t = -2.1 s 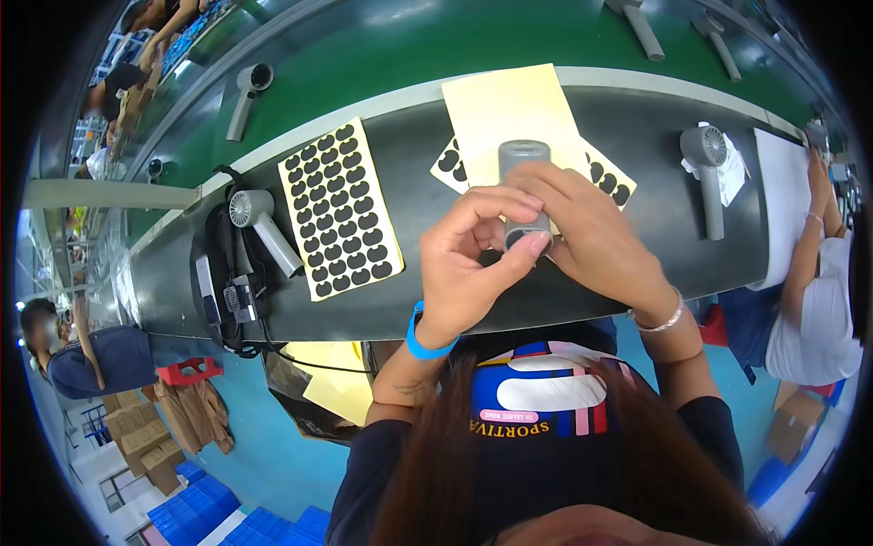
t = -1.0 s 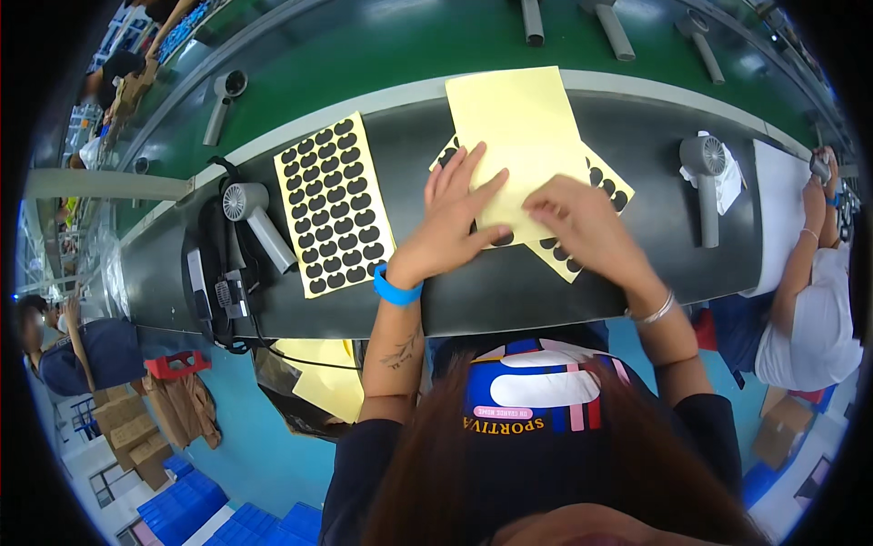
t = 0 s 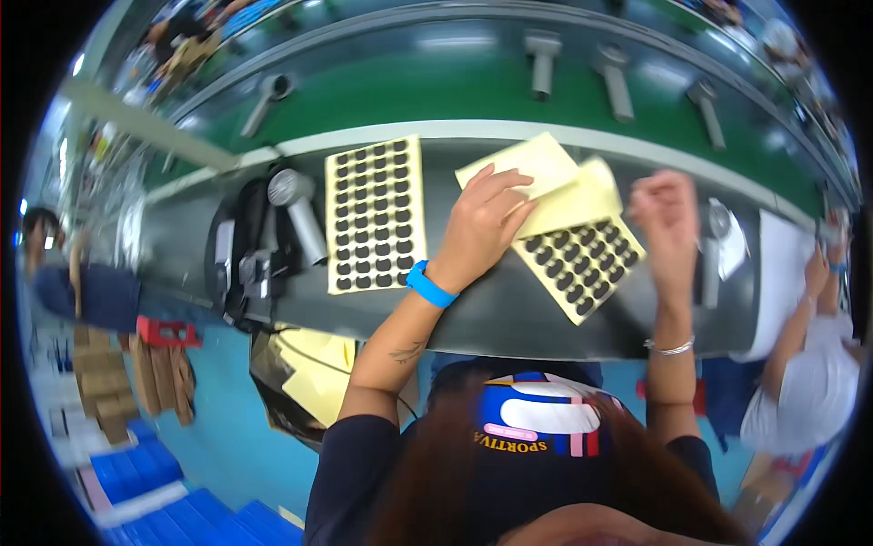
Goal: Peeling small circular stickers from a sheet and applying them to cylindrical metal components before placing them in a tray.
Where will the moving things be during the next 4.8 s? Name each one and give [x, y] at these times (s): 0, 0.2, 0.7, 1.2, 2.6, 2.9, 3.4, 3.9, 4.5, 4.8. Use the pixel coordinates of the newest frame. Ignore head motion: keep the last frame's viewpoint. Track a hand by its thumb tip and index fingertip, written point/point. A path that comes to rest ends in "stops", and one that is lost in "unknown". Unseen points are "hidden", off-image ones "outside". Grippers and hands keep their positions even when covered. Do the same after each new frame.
gray handheld fan: [615, 79] [615, 79] [615, 79] [574, 65] [547, 221] [547, 220] [550, 223] stops
yellow backing sheet: [537, 186] [306, 188] [288, 392] [313, 365] hidden hidden hidden hidden hidden hidden
black round sticker: [603, 149] [631, 102] hidden hidden [621, 253] [619, 272] [582, 275] stops
left hand: [531, 207]/[532, 194] [277, 250]/[260, 236] [310, 392]/[292, 386] [243, 340]/[226, 331] [567, 274]/[571, 230] [566, 282]/[574, 236] [570, 295]/[581, 241] [571, 288]/[581, 239] [571, 287]/[581, 243] [571, 289]/[582, 247]
right hand: [641, 199]/[644, 190] [632, 124]/[643, 103] [583, 234]/[606, 190] [567, 94]/[590, 52] [631, 263]/[635, 253] [628, 278]/[636, 266] [602, 277]/[639, 233] [601, 272]/[640, 239] [600, 272]/[640, 246] [600, 274]/[638, 250]

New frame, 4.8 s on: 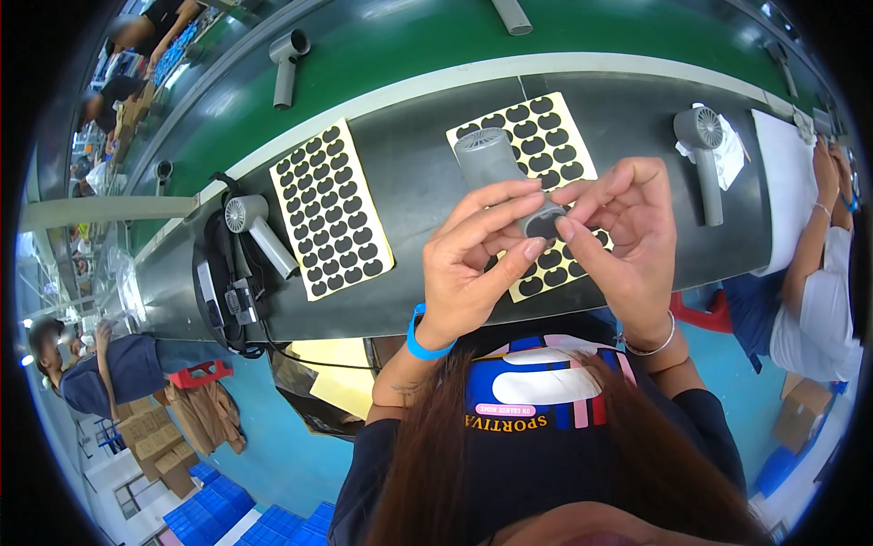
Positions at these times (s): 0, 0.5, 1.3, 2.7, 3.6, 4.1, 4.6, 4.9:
gray handheld fan: [498, 172] [501, 172] [493, 176] outside stops
gray handheld fan: [510, 14] [510, 14] [510, 14] [510, 14] [510, 14] [335, 28] [389, 67] [573, 162]
black round sticker: [542, 105] [542, 105] [542, 105] [562, 102] [560, 112] [599, 95] [611, 97] [586, 199]
left hand: [537, 246]/[537, 195] [533, 235]/[538, 197] [511, 229]/[517, 195] [546, 204]/[527, 137] [562, 205]/[542, 134] [363, 73]/[332, 56] [377, 88]/[331, 58] [543, 208]/[530, 160]
right hand: [564, 224]/[605, 186] [567, 225]/[600, 183] [584, 203]/[613, 148] [562, 110]/[563, 98] [549, 113]/[554, 105] [602, 95]/[605, 88] [620, 97]/[626, 90] [604, 201]/[633, 157]

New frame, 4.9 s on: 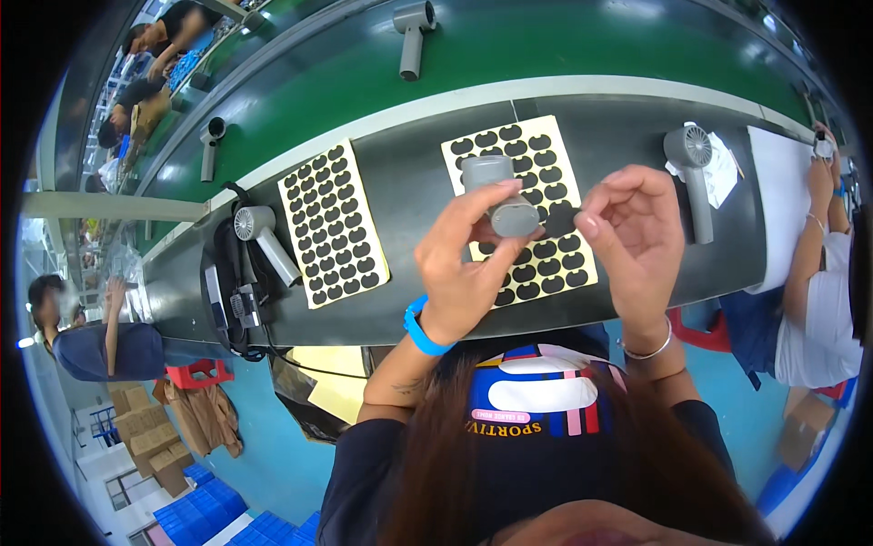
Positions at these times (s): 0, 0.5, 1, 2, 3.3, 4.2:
gray handheld fan: [496, 188] [499, 242] [501, 230] [512, 226] [386, 230] [487, 4]
black round sticker: [561, 218] [545, 245] [542, 248] [542, 250] [495, 244] hidden
left hand: [524, 228]/[508, 183] [542, 275]/[534, 214] [541, 272]/[533, 215] [537, 265]/[533, 219] [495, 256]/[482, 213] [516, 264]/[506, 205]
right hand: [578, 221]/[606, 177] [570, 244]/[603, 201] [568, 248]/[602, 208] [566, 250]/[601, 207] [506, 229]/[480, 199] [528, 51]/[504, 27]

